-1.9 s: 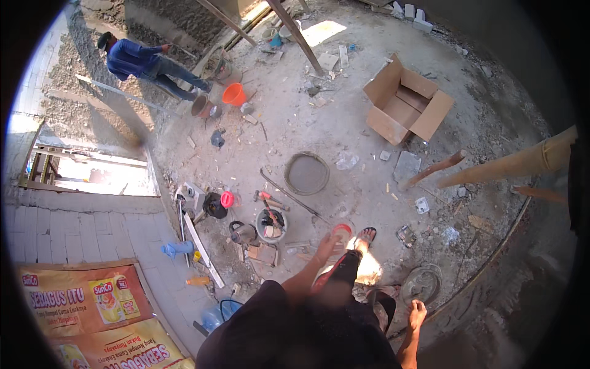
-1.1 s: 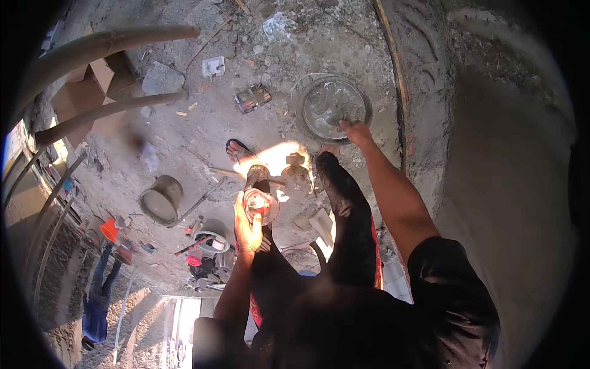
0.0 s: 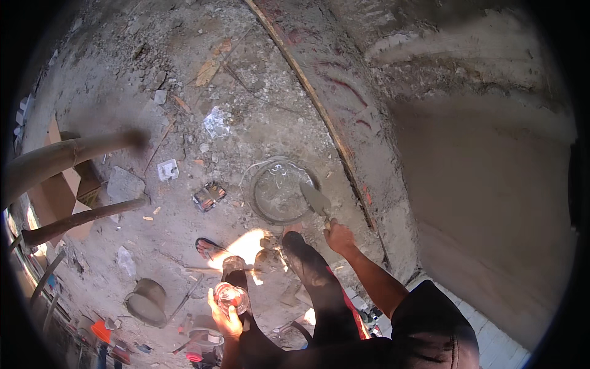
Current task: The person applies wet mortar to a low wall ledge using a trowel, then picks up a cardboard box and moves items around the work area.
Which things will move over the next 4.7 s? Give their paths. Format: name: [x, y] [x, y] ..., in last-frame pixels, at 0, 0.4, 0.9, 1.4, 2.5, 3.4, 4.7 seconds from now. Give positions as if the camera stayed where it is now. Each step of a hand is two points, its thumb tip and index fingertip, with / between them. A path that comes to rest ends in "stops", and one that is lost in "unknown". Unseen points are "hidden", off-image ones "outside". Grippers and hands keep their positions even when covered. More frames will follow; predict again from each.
wooden-handled trowel: [319, 205] [278, 218] [284, 189] [302, 173] [280, 212] [299, 189] [296, 192]
right hand: [323, 228]/[331, 228] [282, 211]/[282, 220] [284, 181]/[279, 190] [318, 187]/[317, 181] [284, 201]/[276, 212] [300, 205]/[305, 201] [293, 208]/[301, 207]

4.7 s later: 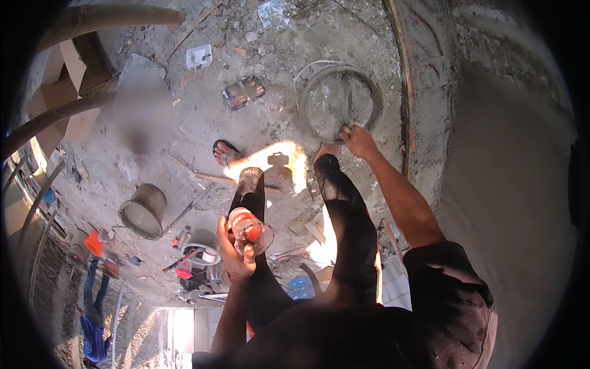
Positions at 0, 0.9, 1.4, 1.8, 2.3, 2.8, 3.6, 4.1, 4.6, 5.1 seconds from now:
red and clear plastic cup: [249, 232] [270, 226] [256, 230] [250, 230] [267, 227] [259, 231] [246, 236] [244, 270] [150, 366] [114, 336]
wooden-handled trowel: [349, 113] [352, 137] [373, 105] [358, 118] [350, 137] [383, 124] [361, 130] [354, 146] stops
left hand: [253, 241]/[221, 214] [268, 232]/[237, 206] [258, 240]/[229, 213] [252, 240]/[217, 215] [268, 236]/[234, 210] [263, 236]/[233, 212] [249, 241]/[227, 219] [259, 236]/[230, 230] [161, 303]/[152, 282] [128, 299]/[131, 281]
right hand: [342, 129]/[350, 131] [352, 134]/[342, 143] [377, 127]/[377, 121] [347, 131]/[353, 130] [343, 144]/[343, 145] [380, 165]/[388, 156] [364, 155]/[370, 150] [365, 226]/[370, 208] [318, 270]/[328, 254] [160, 241]/[164, 218]

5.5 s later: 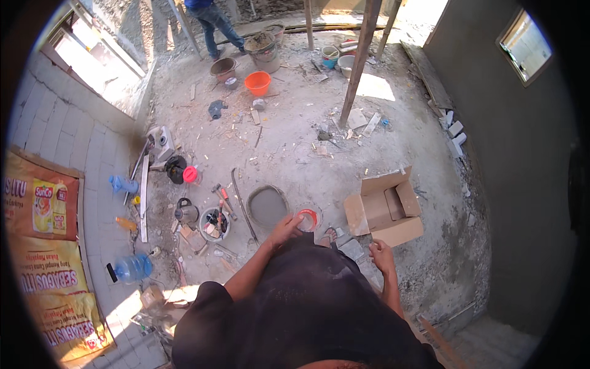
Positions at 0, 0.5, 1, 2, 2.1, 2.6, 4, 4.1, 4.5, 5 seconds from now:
red and clear plastic cup: [307, 220] [308, 131] [253, 35] [249, 69] [248, 69] [247, 77] hidden hidden hidden hidden
left hand: [300, 216]/[302, 220] [322, 151]/[323, 164] [275, 79]/[276, 92] [270, 98]/[252, 109] [270, 98]/[252, 109] [281, 90]/[281, 111] [322, 208]/[321, 197] [325, 217]/[325, 206] [320, 269]/[325, 261] [302, 294]/[307, 286]
right hand: [370, 245]/[373, 240] [340, 166]/[336, 151] [297, 73]/[296, 69] [264, 85]/[266, 84] [263, 86]/[266, 86] [281, 74]/[290, 72] [251, 163]/[249, 154] [254, 175]/[253, 167] [265, 214]/[261, 204] [229, 275]/[230, 267]

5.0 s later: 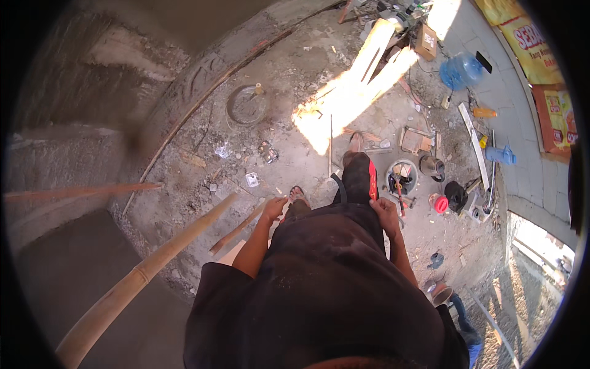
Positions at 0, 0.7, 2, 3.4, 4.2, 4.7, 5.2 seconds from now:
long wooden plastering float: [371, 51] [371, 51] [279, 125] [288, 132] stops
large Shimizu cardboard box: [232, 255] [232, 255] [232, 255] [271, 288] [290, 299] [265, 77] outside
left hand: [285, 198]/[285, 203] [319, 194]/[313, 202] [319, 250]/[322, 253] [280, 321]/[283, 316] [303, 363]/[293, 355] [201, 270]/[237, 260] [164, 169]/[175, 150]
right hand: [371, 200]/[374, 208] [379, 66]/[382, 71] [285, 127]/[294, 124] [342, 176]/[340, 167] [390, 118]/[391, 120] [457, 3]/outside outside

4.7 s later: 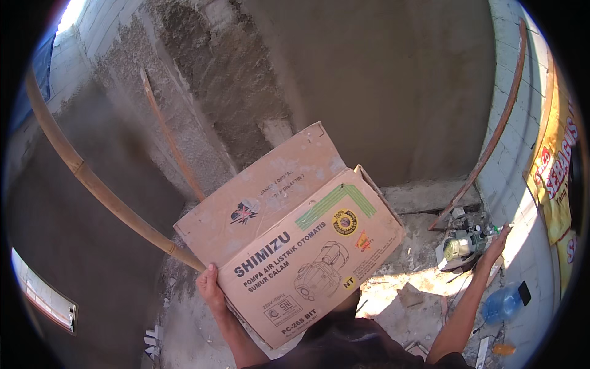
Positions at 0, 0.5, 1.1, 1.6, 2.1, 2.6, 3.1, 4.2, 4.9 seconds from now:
large Shimizu cardboard box: [295, 240] [320, 206] [335, 192] [441, 224] [477, 247] [466, 243] [464, 233] [467, 238] [467, 238]
left hand: [212, 265]/[223, 278] [238, 233]/[249, 232] [273, 191]/[283, 189] [398, 202]/[405, 207] [440, 226]/[442, 232] [435, 220]/[437, 231] [433, 213]/[421, 226] [438, 275]/[438, 265] unknown
right hand: [498, 232]/[496, 225] [452, 194]/[432, 187] [442, 189]/[435, 188] [485, 240]/[474, 237] [509, 251]/[500, 254] [494, 249]/[490, 261] [480, 240]/[478, 256] [377, 290]/[368, 285] [370, 284]/[368, 290]

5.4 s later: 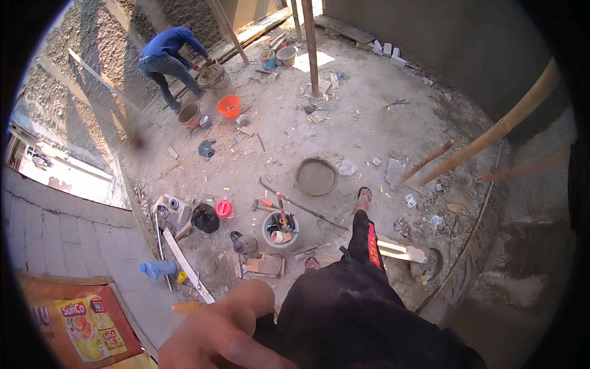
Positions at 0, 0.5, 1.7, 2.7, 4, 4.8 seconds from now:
bucket of smooth cement slurry: [315, 176] [315, 176] [315, 176] [318, 177] [307, 76] [265, 70]
right hand: [382, 272]/[380, 272] [417, 213]/[416, 217] [362, 120]/[362, 120] [317, 178]/[323, 177] [308, 58]/[309, 60] [263, 58]/[268, 61]

